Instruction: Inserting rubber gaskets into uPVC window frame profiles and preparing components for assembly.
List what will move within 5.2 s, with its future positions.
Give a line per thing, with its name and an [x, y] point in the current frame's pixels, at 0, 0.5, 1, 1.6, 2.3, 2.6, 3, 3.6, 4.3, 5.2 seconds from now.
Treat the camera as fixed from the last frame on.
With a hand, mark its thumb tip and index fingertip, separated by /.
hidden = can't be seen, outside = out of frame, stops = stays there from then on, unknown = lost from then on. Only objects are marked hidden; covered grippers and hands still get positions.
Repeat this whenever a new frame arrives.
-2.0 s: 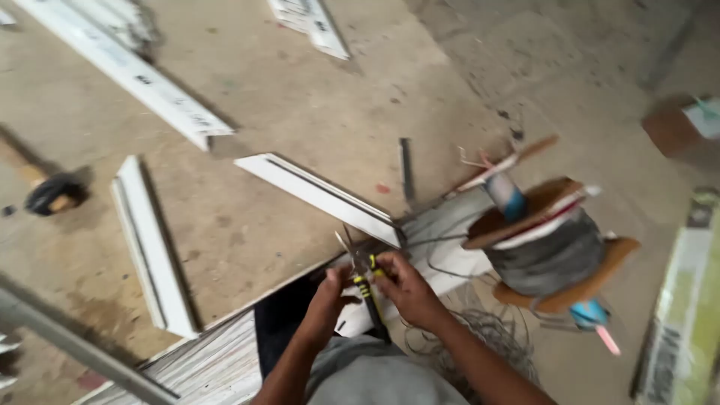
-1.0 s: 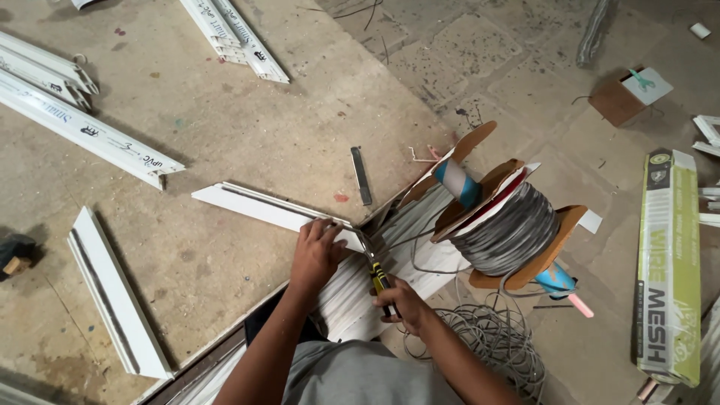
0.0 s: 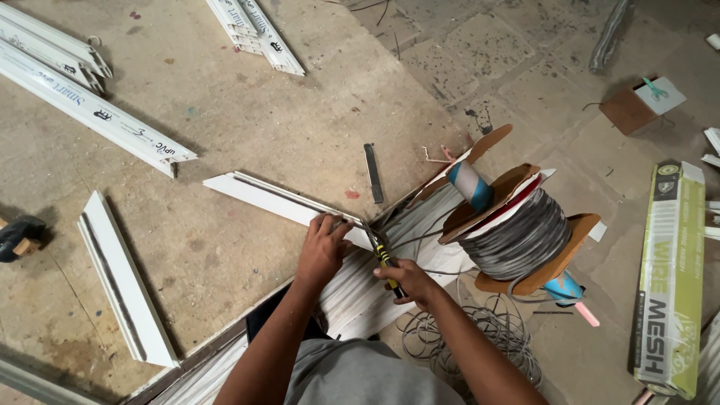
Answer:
yellow and black snips: [382, 256] [381, 256] [380, 255] [378, 254] [386, 253] [389, 258] [392, 262] [400, 268] [414, 278] [373, 232]
short white uPVC profile: [127, 282] [127, 282] [127, 282] [127, 282] [127, 282] [127, 282] [127, 282] [127, 282] [127, 282] [177, 288]
left hand: [350, 245]/[351, 221] [346, 244]/[350, 222] [346, 242]/[354, 222] [343, 240]/[352, 222] [348, 240]/[346, 220] [349, 242]/[346, 220] [349, 243]/[346, 220] [348, 241]/[348, 218] [346, 248]/[334, 219] [217, 292]/[177, 298]
right hand: [377, 271]/[381, 275] [376, 272]/[378, 274] [376, 271]/[378, 274] [369, 271]/[376, 284] [376, 273]/[379, 272] [379, 277]/[381, 277] [382, 280]/[384, 279] [390, 286]/[392, 285] [407, 293]/[405, 293] [385, 254]/[363, 241]

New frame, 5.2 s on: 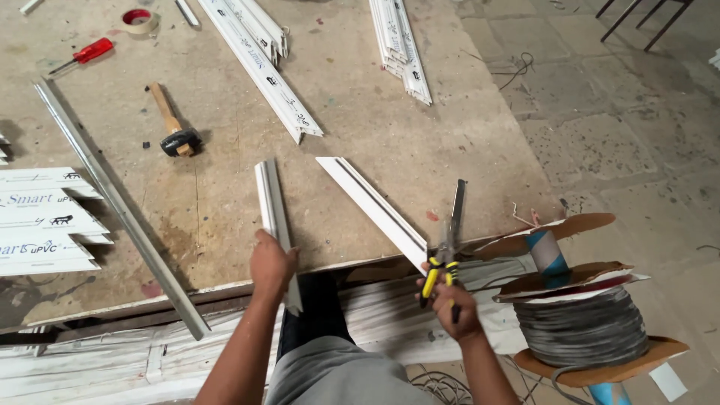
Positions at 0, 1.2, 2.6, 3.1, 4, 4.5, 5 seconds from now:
yellow and black snips: [444, 261] [394, 290] hidden hidden [391, 176] [398, 172] [398, 172]
short white uPVC profile: [374, 210] [342, 239] [416, 179] [469, 128] [465, 109] stops
short white uPVC profile: [276, 231] [314, 234] [406, 174] [458, 125] [454, 110] stops
long white uPVC profile: hidden hidden hidden hidden hidden [403, 14] [384, 60]
long white uPVC profile: hidden hidden hidden hidden hidden [417, 19] [399, 71]
left hand: [297, 250]/[267, 241] [327, 250]/[319, 249] [403, 215]/[383, 196] [466, 142]/[451, 139] [360, 173]/[351, 176] [357, 182]/[344, 176] [358, 176]/[346, 171]
right hand: [449, 284]/[431, 266] [425, 313]/[377, 301] unknown

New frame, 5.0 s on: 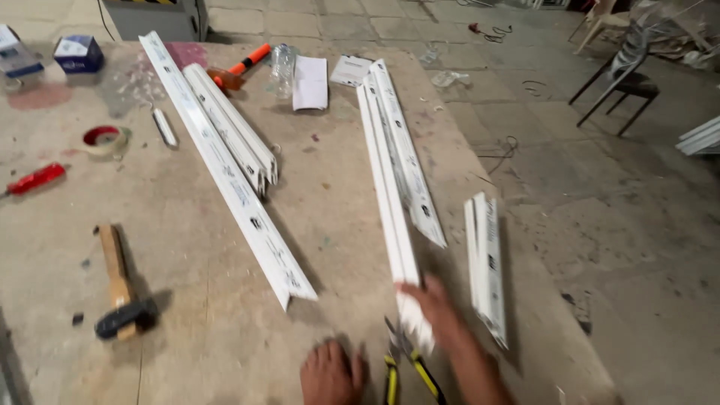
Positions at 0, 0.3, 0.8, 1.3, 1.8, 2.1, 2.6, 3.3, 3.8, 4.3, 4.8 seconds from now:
long white uPVC profile: [385, 208] [368, 370] [349, 378] [353, 389] [331, 333] [320, 323] [340, 324] stops
long white uPVC profile: [398, 206] [392, 374] [402, 395] [379, 359] [359, 319] [350, 301] [362, 297] stops
left hand: [359, 352]/[341, 344] [379, 388]/[384, 379] outside outside/[337, 389] [391, 365]/[322, 338] [390, 361]/[322, 338] outside outside [358, 283]/[365, 290] outside outside
right hand: [403, 286]/[408, 283] outside outside [424, 369]/[437, 344] [440, 320]/[441, 318] outside outside outside outside outside outside

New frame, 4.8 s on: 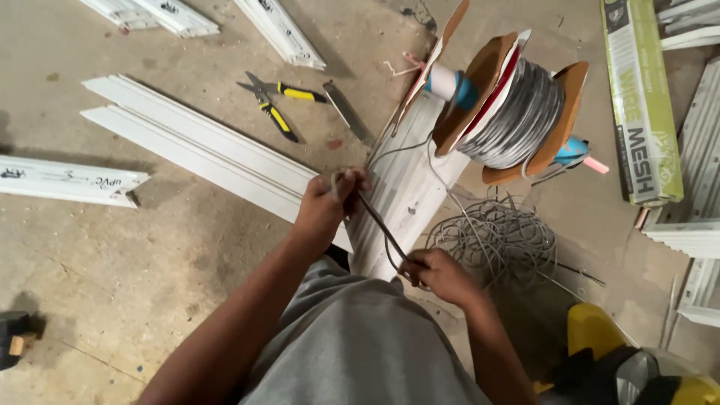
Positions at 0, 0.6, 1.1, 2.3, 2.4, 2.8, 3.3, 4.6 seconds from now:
yellow and black snips: [270, 98] [270, 98] [270, 98] [270, 98] [270, 98] [270, 98] [270, 98] [286, 84]
grey gasket strip: [379, 222] [378, 234] [362, 224] [292, 160] [289, 159] [311, 160] [201, 98] [319, 164]
left hand: [352, 172]/[367, 178] [363, 213]/[366, 205] [320, 187]/[311, 159] [263, 149]/[264, 134] [260, 149]/[257, 134] [270, 154]/[237, 132] [271, 160]/[235, 135] [274, 164]/[246, 137]
right hand: [405, 265]/[400, 269] [374, 190]/[368, 193] [347, 190]/[349, 189] [288, 173]/[287, 158] [288, 174]/[281, 152] [316, 197]/[322, 167] [185, 117]/[202, 100] [282, 114]/[310, 68]

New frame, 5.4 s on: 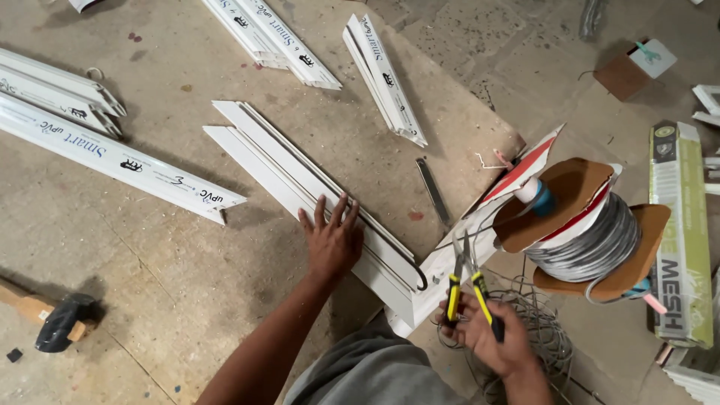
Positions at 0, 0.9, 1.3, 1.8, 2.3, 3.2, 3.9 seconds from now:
yellow and black snips: [467, 277] [435, 331] [444, 339] [428, 313] stops
grey gasket strip: [388, 242] [406, 271] [411, 275] [411, 267] [412, 265] [412, 266] [417, 280]
left hand: [360, 230]/[355, 201] [402, 268]/[406, 253] [405, 268]/[411, 257] [405, 267]/[408, 254] [407, 267]/[407, 253] [406, 268]/[406, 264] [410, 271]/[409, 265]
right hand: [491, 297]/[450, 295] [433, 359]/[426, 354] [440, 363]/[435, 359] [420, 335]/[416, 335] [421, 337]/[418, 334] [419, 341]/[415, 336] [418, 340]/[424, 332]

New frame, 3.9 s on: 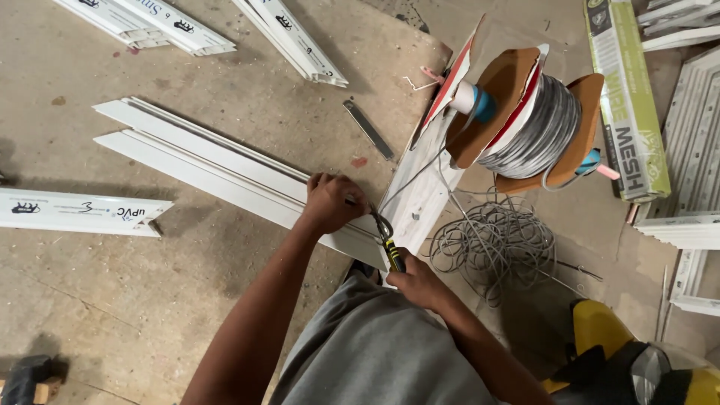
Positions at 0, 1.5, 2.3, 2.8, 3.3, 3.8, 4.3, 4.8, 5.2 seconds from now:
yellow and black snips: [390, 246] [382, 245] [385, 242] [427, 288] [385, 258] [291, 245] [293, 233] stops
grey gasket strip: [378, 218] [388, 222] [397, 224] [410, 204] [357, 260] [362, 241] [354, 231] stops
left hand: [364, 213]/[361, 208] [405, 206]/[393, 201] [408, 216]/[403, 213] [395, 192]/[398, 192] [342, 284]/[355, 275] [289, 228]/[294, 241] [303, 225]/[304, 235] stops
right hand: [392, 275]/[397, 265] [379, 262]/[384, 261] [380, 258]/[389, 263] [446, 303]/[436, 294] [418, 274]/[411, 270] [321, 188]/[323, 182] [313, 181]/[331, 180] [323, 188]/[323, 183] [325, 191]/[328, 184]

